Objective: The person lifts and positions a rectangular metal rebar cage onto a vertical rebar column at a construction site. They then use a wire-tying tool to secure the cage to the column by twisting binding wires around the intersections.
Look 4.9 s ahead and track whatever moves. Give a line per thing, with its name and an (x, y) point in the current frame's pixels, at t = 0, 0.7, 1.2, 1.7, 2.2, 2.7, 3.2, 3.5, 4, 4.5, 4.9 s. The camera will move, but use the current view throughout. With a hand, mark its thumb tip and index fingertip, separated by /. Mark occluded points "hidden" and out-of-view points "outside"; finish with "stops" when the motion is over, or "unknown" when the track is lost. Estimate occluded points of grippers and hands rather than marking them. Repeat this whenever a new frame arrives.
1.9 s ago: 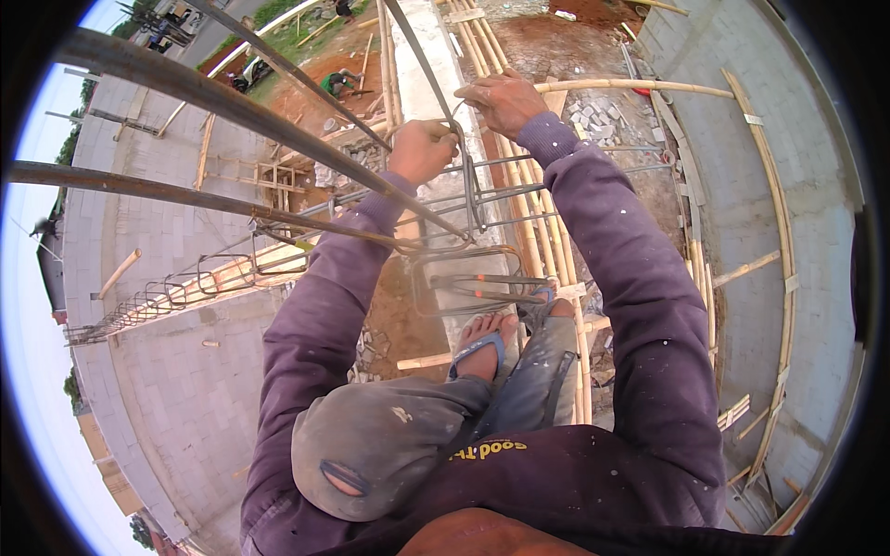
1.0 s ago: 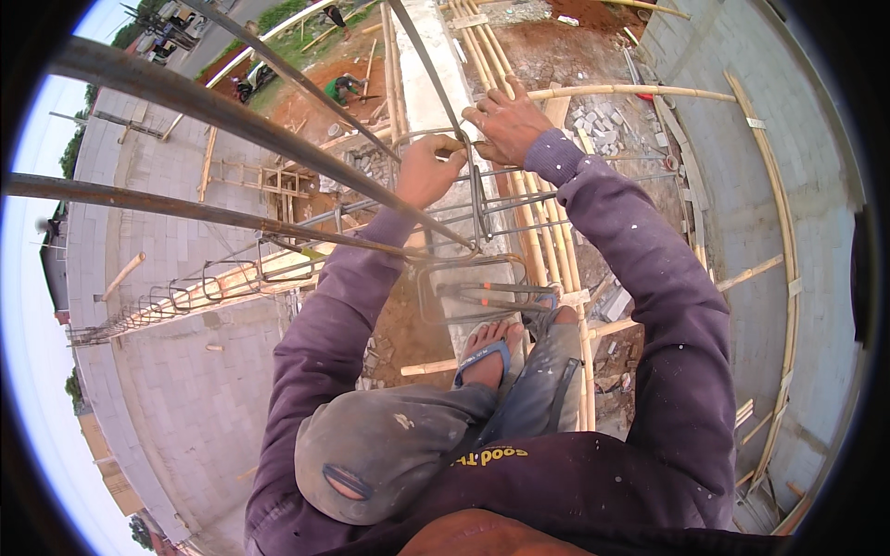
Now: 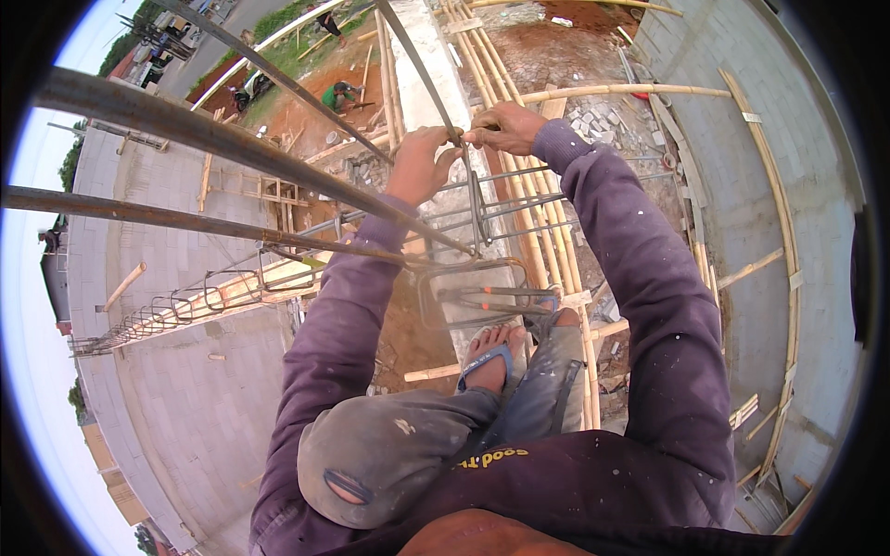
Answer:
long-handled steel tying pincers: (498, 299) (498, 299) (498, 299) (498, 299) (495, 271) (493, 267) (606, 307) (593, 390) (596, 398) (616, 158) (536, 131)
right hand: (465, 141)/(480, 143) (480, 137)/(466, 117) (461, 127)/(491, 135) (531, 318)/(532, 281) (521, 275)/(524, 269) (511, 249)/(499, 258) (639, 264)/(625, 265) (604, 357)/(598, 361) (627, 375)/(617, 363) (625, 160)/(627, 125) (534, 112)/(534, 117)

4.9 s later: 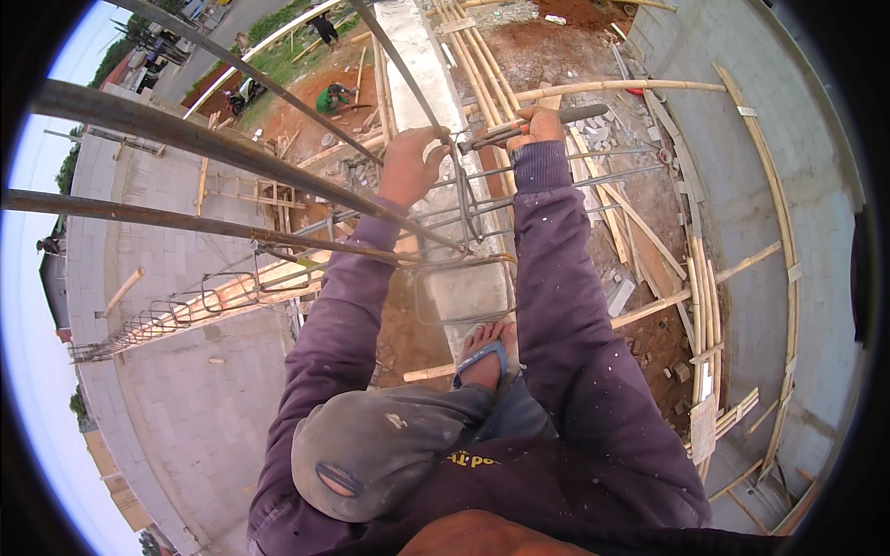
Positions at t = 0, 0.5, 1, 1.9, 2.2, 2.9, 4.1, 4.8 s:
long-handled steel tying pincers: (526, 128) (520, 130) (517, 111) (496, 71) (505, 86) (491, 74) (534, 75) (537, 80)
left hand: (446, 148)/(444, 135) (446, 149)/(444, 133) (445, 148)/(443, 134) (448, 147)/(441, 130) (447, 149)/(439, 127) (445, 151)/(442, 120) (525, 106)/(516, 70) (537, 106)/(516, 92)
right hand: (523, 109)/(524, 114) (531, 109)/(528, 112) (525, 99)/(529, 86) (527, 29)/(506, 61) (522, 34)/(515, 65) (502, 28)/(486, 21) (547, 34)/(545, 59) (567, 25)/(554, 35)

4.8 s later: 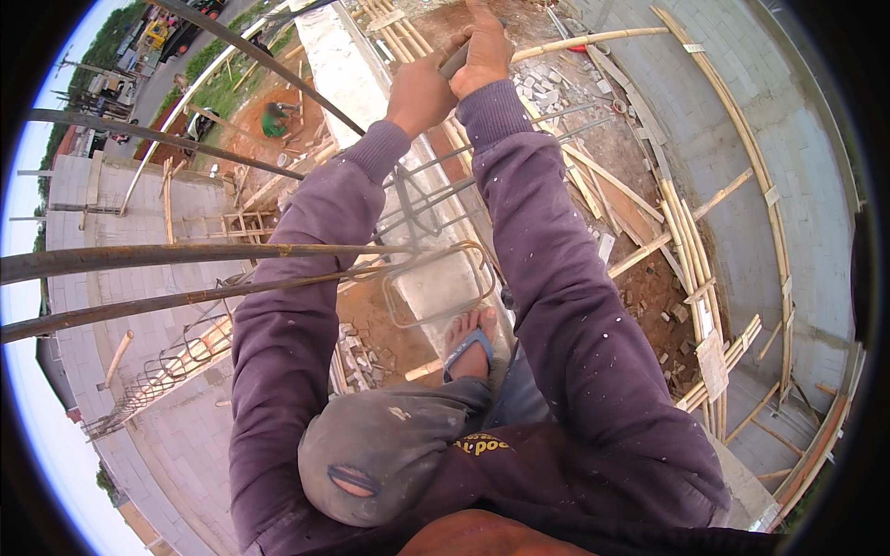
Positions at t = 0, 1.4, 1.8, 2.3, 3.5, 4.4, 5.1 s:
long-handled steel tying pincers: (456, 60) (459, 66) (453, 61) (441, 59) (455, 90) (475, 247) (456, 274)
left hand: (464, 85)/(440, 77) (463, 94)/(444, 89) (461, 95)/(435, 73) (443, 75)/(431, 59) (261, 217)/(293, 193) (328, 265)/(351, 252) (249, 170)/(270, 139)
right hand: outside/(467, 9) (474, 11)/(464, 15) (485, 10)/(480, 20) (452, 13)/(473, 30) (454, 83)/(457, 66) (466, 282)/(473, 261) (444, 300)/(421, 275)

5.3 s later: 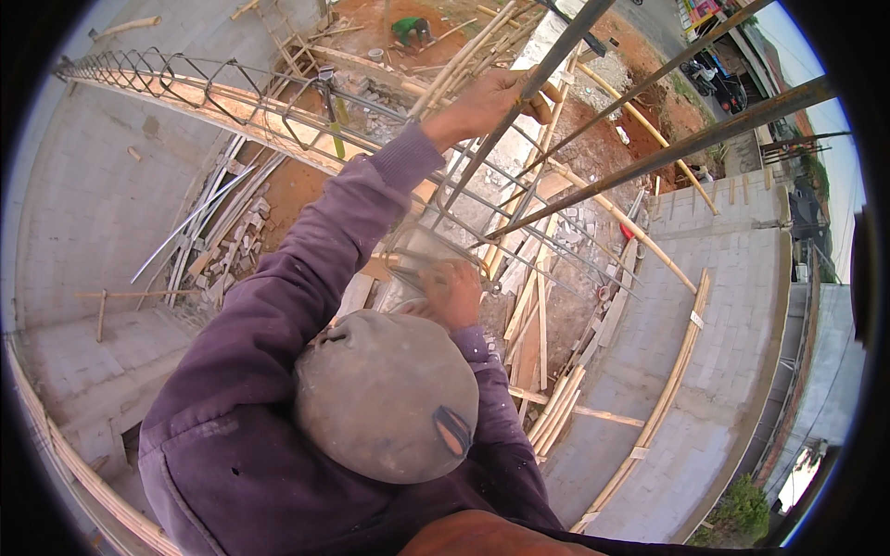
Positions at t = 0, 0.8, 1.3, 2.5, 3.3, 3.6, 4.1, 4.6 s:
rectangular rebar stirrup: (501, 164) (493, 177) (489, 165) (492, 166) (485, 173) (489, 169) (532, 167) (532, 167)
left hand: (540, 74)/(558, 102) (533, 130)/(512, 141) (498, 121)/(506, 116) (506, 127)/(512, 122) (508, 138)/(491, 126) (512, 135)/(498, 122) (432, 93)/(483, 107) (454, 88)/(475, 147)
right hand: (426, 276)/(436, 263) (435, 188)/(449, 195) (434, 186)/(445, 199) (430, 198)/(458, 205) (424, 218)/(438, 221) (443, 231)/(472, 221) (530, 197)/(517, 190) (632, 181)/(560, 192)

